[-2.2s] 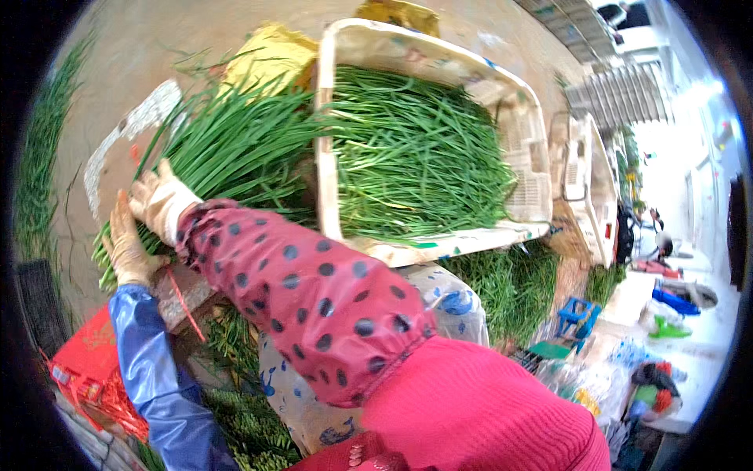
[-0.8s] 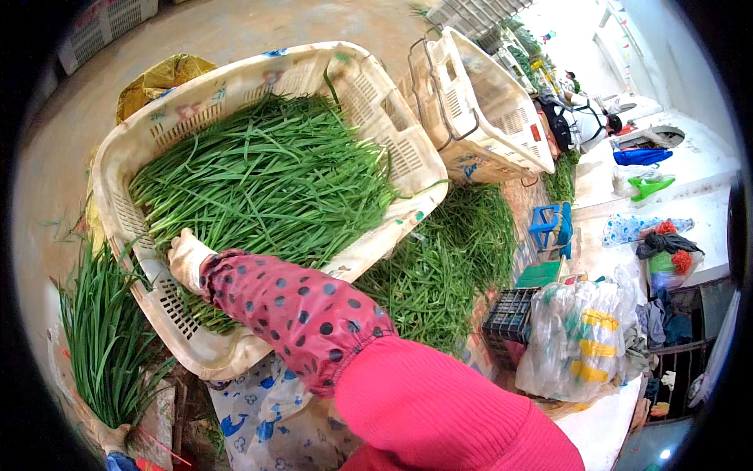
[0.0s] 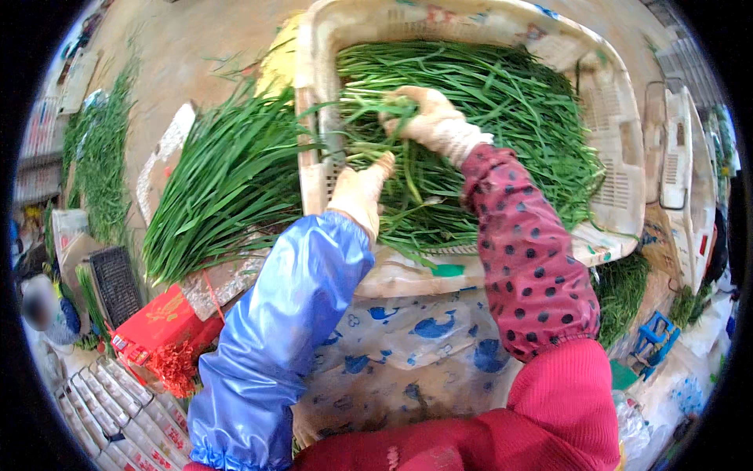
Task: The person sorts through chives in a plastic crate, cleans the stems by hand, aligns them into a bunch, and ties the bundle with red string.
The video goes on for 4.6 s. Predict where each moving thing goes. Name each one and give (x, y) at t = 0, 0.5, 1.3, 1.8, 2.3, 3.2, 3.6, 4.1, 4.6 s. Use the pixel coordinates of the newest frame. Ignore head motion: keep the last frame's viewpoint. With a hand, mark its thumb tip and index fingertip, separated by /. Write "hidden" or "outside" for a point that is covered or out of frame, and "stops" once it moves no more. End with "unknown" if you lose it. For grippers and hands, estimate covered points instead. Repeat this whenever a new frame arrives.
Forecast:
handful of chives: (398, 124) (423, 89) (442, 87) hidden (550, 389) (575, 88) (444, 149) (544, 213) (538, 397)
left hand: (390, 156)/(378, 155) (355, 155)/(347, 155) (354, 115)/(349, 95) (457, 230)/(452, 172) (538, 390)/(550, 375) (517, 194)/(521, 138) (484, 202)/(479, 140) (494, 363)/(505, 322) (522, 356)/(524, 345)
right hand: (383, 126)/(383, 105) (400, 86)/(401, 67) (418, 93)/(435, 65) unknown

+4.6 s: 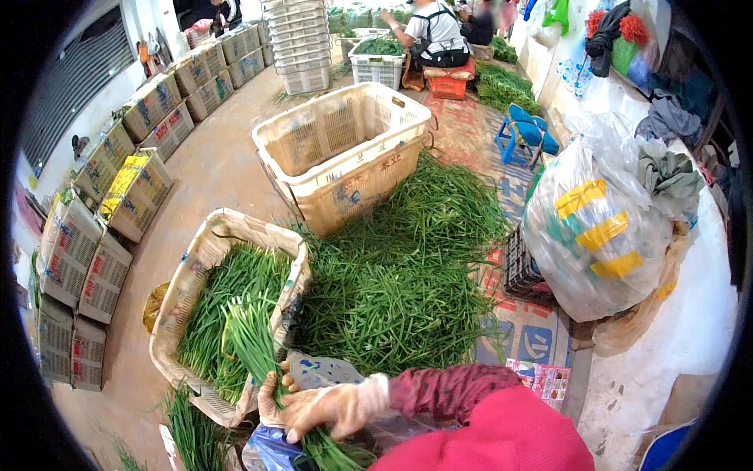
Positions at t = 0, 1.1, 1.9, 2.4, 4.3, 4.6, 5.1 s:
handful of chives: (271, 377) (335, 420) (322, 431) (333, 444) (326, 444) (321, 446) (335, 441)
left hand: (268, 373)/(284, 367) (353, 454)/(356, 429) (345, 460)/(341, 433) (343, 470)/(349, 450) outside/(338, 462) outside/(336, 468) outside/(321, 445)
right hand: (323, 431)/(298, 425) (349, 302)/(344, 317) (334, 391)/(307, 356) (336, 382)/(324, 365) (356, 362)/(349, 353) (386, 319)/(380, 298) (332, 340)/(304, 367)

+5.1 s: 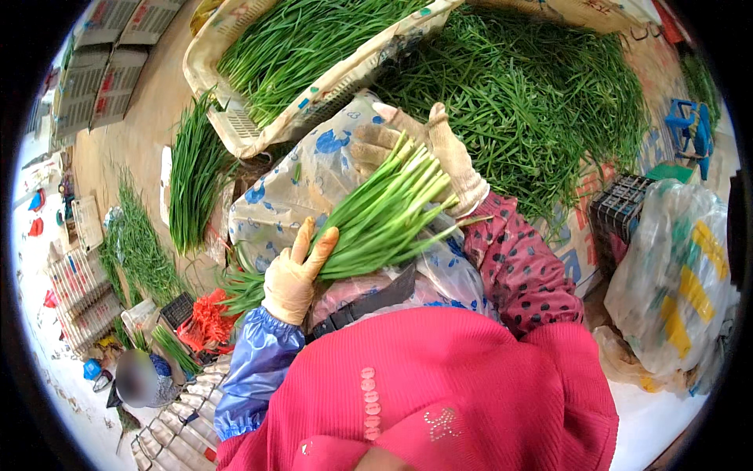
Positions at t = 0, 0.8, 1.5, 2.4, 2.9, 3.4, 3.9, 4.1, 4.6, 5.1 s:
handful of chives: (359, 235) (369, 234) (370, 236) (370, 238) (373, 238) (379, 238) (388, 237) stops
left hand: (313, 266)/(337, 231) (365, 246)/(368, 203) (354, 251)/(350, 213) (356, 247)/(357, 212) (356, 249)/(361, 214) (368, 258)/(366, 215) (380, 260)/(375, 217) (378, 261)/(375, 217) (380, 259)/(378, 216) (379, 263)/(386, 220)
right hand: (444, 102)/(378, 113) (479, 105)/(450, 90) (500, 150)/(499, 129) (423, 211)/(418, 175) (463, 159)/(457, 139) (428, 169)/(427, 156) (418, 151)/(415, 133) (498, 126)/(498, 105) (432, 136)/(429, 120) (426, 242)/(422, 154)

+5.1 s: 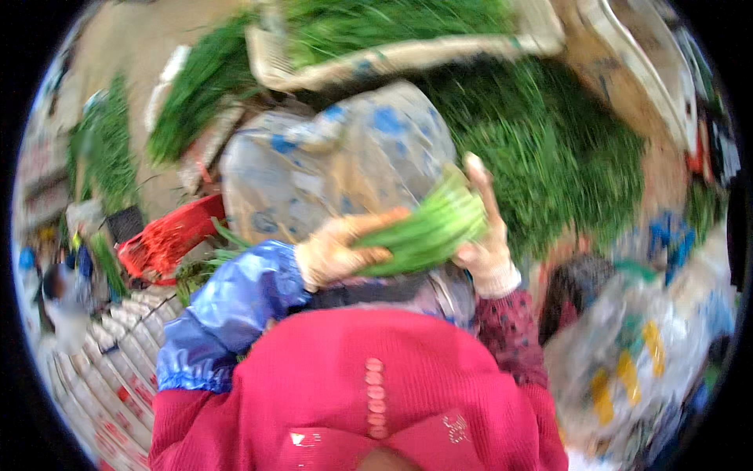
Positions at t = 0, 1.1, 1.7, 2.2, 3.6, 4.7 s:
large bundle of chives: (200, 92) (200, 92) (200, 92) (208, 114) (215, 110) (211, 116)
handful of chives: (406, 238) (200, 111) (174, 124) hidden hidden hidden
red tying string: hidden (178, 179) (178, 179) (178, 179) (178, 179) (151, 108)
left hand: (391, 257)/(404, 216) (194, 85)/(189, 45) (156, 150)/(173, 123) (196, 138)/(205, 127) (208, 136)/(215, 129) (204, 134)/(211, 126)
right hand: (455, 255)/(465, 171) (110, 178)/(128, 20) (179, 108)/(168, 110) (156, 106)/(150, 102) (171, 73)/(168, 72) (177, 91)/(179, 89)

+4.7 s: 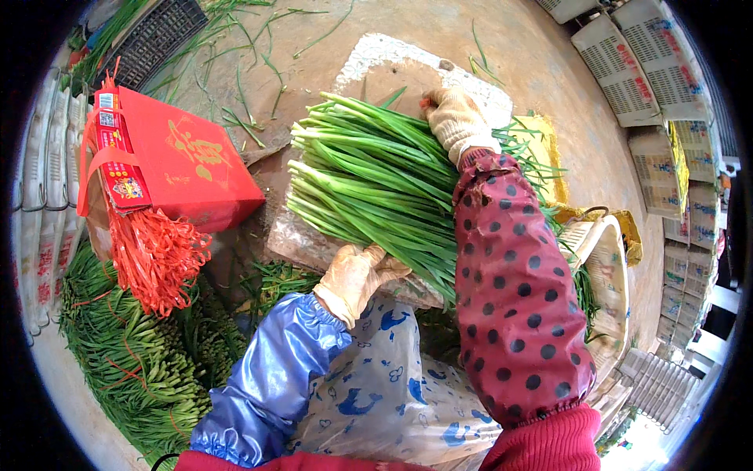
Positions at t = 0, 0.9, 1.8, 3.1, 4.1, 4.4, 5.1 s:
large bundle of chives: (388, 177) (390, 188) (419, 183) (426, 194) (441, 199) (421, 198) (455, 208)
red tying string: (425, 104) (355, 273) (371, 200) (376, 175) (377, 200) (356, 202) (379, 161)
left hand: (385, 239)/(397, 236) (328, 268)/(337, 247) (373, 218)/(379, 230) (385, 174)/(385, 197) (368, 92)/(369, 93) (243, 28)/(247, 17) (363, 167)/(367, 145)
right hand: (425, 106)/(425, 102) (407, 102)/(414, 103) (396, 116)/(400, 118) (392, 171)/(382, 162) (393, 177)/(389, 170) (378, 174)/(374, 166) (402, 176)/(408, 169)

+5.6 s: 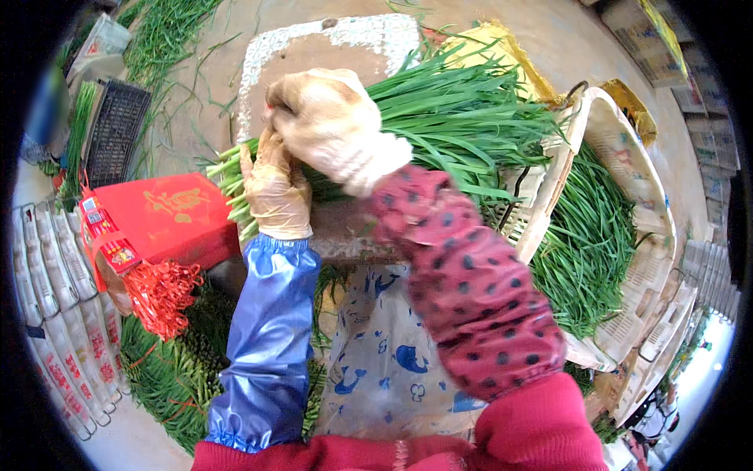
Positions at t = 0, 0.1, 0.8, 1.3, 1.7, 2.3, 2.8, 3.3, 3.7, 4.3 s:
large bundle of chives: (400, 130) (386, 134) (304, 141) (271, 112) (352, 101) (373, 137) (381, 128) (395, 145) (400, 133) (412, 177)
red tying string: (271, 114) (298, 152) (274, 204) (283, 168) (290, 117) (286, 135) (301, 171) (301, 153) (336, 173) (407, 216)
left hand: (294, 158)/(292, 135) (294, 158)/(293, 137) (248, 169)/(246, 156) (280, 158)/(280, 150) (276, 132)/(270, 119) (300, 141)/(301, 128) (304, 188)/(282, 118) (334, 174)/(321, 131) (346, 142)/(342, 107) (402, 353)/(372, 273)
right hand: (276, 125)/(276, 104) (315, 171)/(289, 121) (461, 21)/outside unknown

